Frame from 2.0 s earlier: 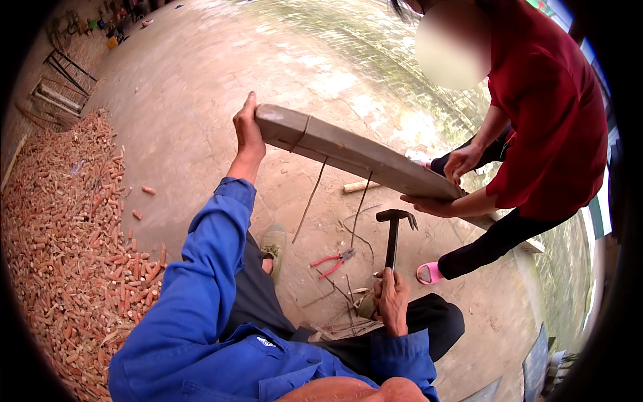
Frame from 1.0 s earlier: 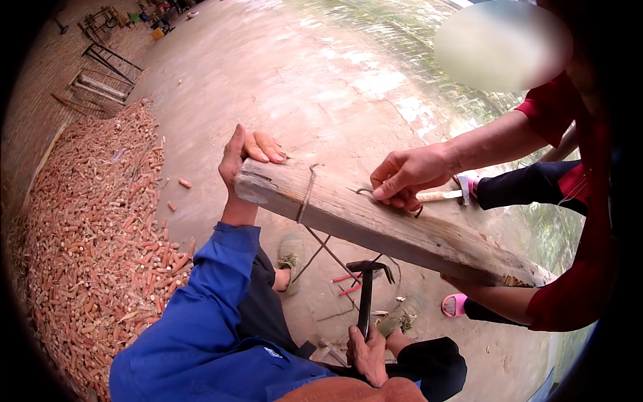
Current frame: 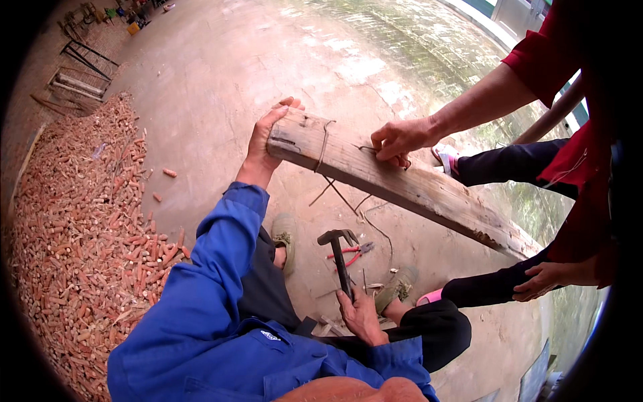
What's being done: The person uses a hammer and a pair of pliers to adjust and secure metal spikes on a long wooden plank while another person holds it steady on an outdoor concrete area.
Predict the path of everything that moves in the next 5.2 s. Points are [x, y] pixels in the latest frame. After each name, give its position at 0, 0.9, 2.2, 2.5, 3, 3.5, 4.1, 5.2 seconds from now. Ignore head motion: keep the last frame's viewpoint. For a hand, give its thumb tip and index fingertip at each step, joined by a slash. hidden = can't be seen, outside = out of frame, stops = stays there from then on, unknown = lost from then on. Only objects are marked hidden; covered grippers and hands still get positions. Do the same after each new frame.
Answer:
long wooden plank: [407, 187] [404, 207] [414, 208] [412, 208] [415, 219] [416, 231] [409, 241] [422, 250]
black claw hammer: [341, 263] [364, 284] [372, 221] [374, 221] [402, 194] [362, 219] [355, 230] [356, 211]
left hand: [284, 107]/[292, 101] [298, 142]/[297, 148] [301, 144]/[301, 151] [302, 147]/[301, 152] [304, 150]/[289, 153] [292, 173]/[290, 181] [300, 183]/[285, 189] [307, 203]/[298, 213]
right hand: [340, 294]/[345, 297] [363, 298]/[372, 303] [377, 250]/[387, 245] [391, 246]/[389, 248] [407, 229]/[409, 232] [376, 250]/[380, 245] [424, 234]/[391, 243] [399, 156]/[386, 183]

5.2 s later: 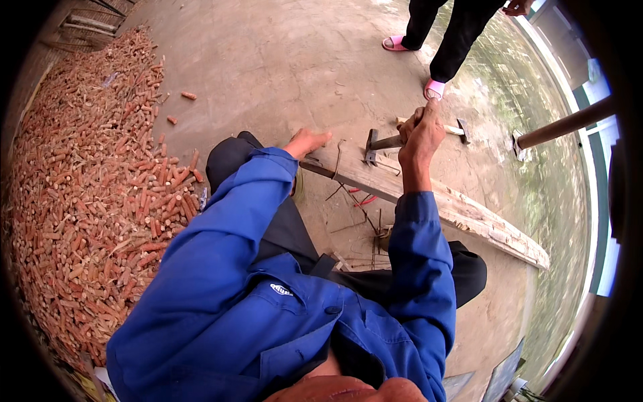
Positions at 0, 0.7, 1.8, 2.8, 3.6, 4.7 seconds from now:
long wooden plank: [434, 201] [427, 200] [428, 201] [418, 201] [420, 201] [423, 204]
black claw hammer: [390, 143] [369, 143] [370, 170] [371, 181] [374, 186] [386, 200]
left hand: [330, 137]/[318, 147] [318, 152]/[307, 157] [318, 138]/[312, 149] [320, 147]/[315, 159] [317, 145]/[309, 155] [309, 142]/[300, 155]
right hand: [437, 100]/[422, 121] [404, 104]/[396, 120] [390, 178]/[390, 178] [374, 202]/[375, 206] [376, 207]/[381, 219] [382, 216]/[375, 230]

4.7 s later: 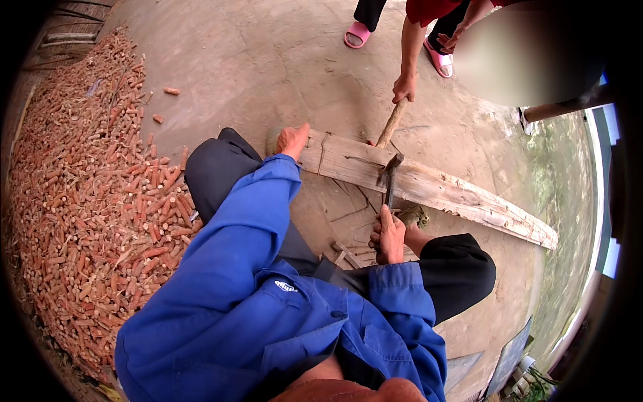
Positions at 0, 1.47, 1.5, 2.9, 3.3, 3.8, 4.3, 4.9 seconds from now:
long wooden plank: [430, 187] [449, 196] [449, 197] [436, 189] [438, 188] [438, 188] [441, 191] [437, 186]
black claw hammer: [390, 187] [378, 216] [376, 216] [363, 201] [365, 192] [382, 191] [373, 164] [401, 164]
left hand: [305, 125]/[296, 139] [304, 125]/[293, 112] [305, 126]/[296, 109] [311, 132]/[289, 124] [310, 130]/[293, 123] [314, 129]/[299, 127] [311, 123]/[297, 132] [311, 126]/[297, 137]
right hand: [385, 206]/[379, 220] [370, 216]/[368, 223] [369, 216]/[368, 224] [350, 219]/[350, 232] [354, 208]/[354, 218] [394, 210]/[398, 196] [371, 160]/[378, 150] [409, 109]/[412, 118]

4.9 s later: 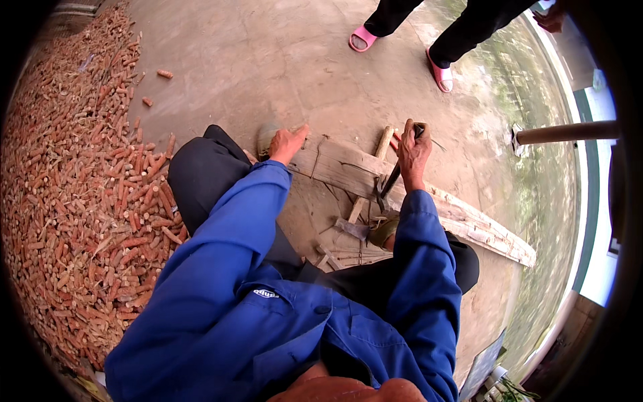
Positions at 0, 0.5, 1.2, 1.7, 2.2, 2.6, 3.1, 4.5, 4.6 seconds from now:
long wooden plank: [427, 201] [427, 192] [407, 188] [428, 198] [434, 203] stops
black claw hammer: [394, 175] [387, 169] [391, 171] [380, 171] [390, 150] [396, 162] [406, 164] [388, 169] [388, 169]
red-handled pliers: [396, 142] [396, 142] [396, 142] [396, 142] [396, 142] [403, 163] [414, 113] [342, 205] [342, 204]
left hand: [306, 126]/[289, 136] [308, 130]/[291, 142] [310, 128]/[293, 141] [301, 125]/[286, 125] [386, 145]/[385, 142] [389, 155]/[389, 154] [399, 119]/[394, 114] [348, 207]/[344, 210] [348, 205]/[346, 208]
right hand: [408, 122]/[410, 130] [401, 108]/[400, 119] [415, 111]/[409, 121] [398, 110]/[397, 119] [384, 130]/[386, 140] [384, 137]/[392, 146] [397, 142]/[396, 150] [402, 124]/[398, 135] [404, 123]/[399, 134]

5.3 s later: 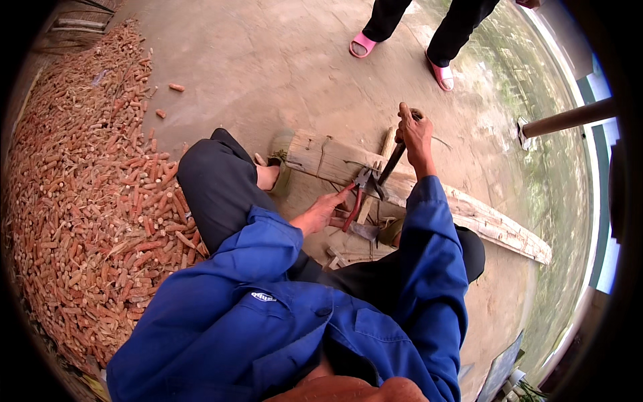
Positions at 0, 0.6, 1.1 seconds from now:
left hand: [346, 190]/[350, 200] [351, 192]/[357, 195] [360, 191]/[368, 206]
right hand: [403, 104]/[400, 117] [394, 107]/[391, 120] [410, 114]/[405, 129]

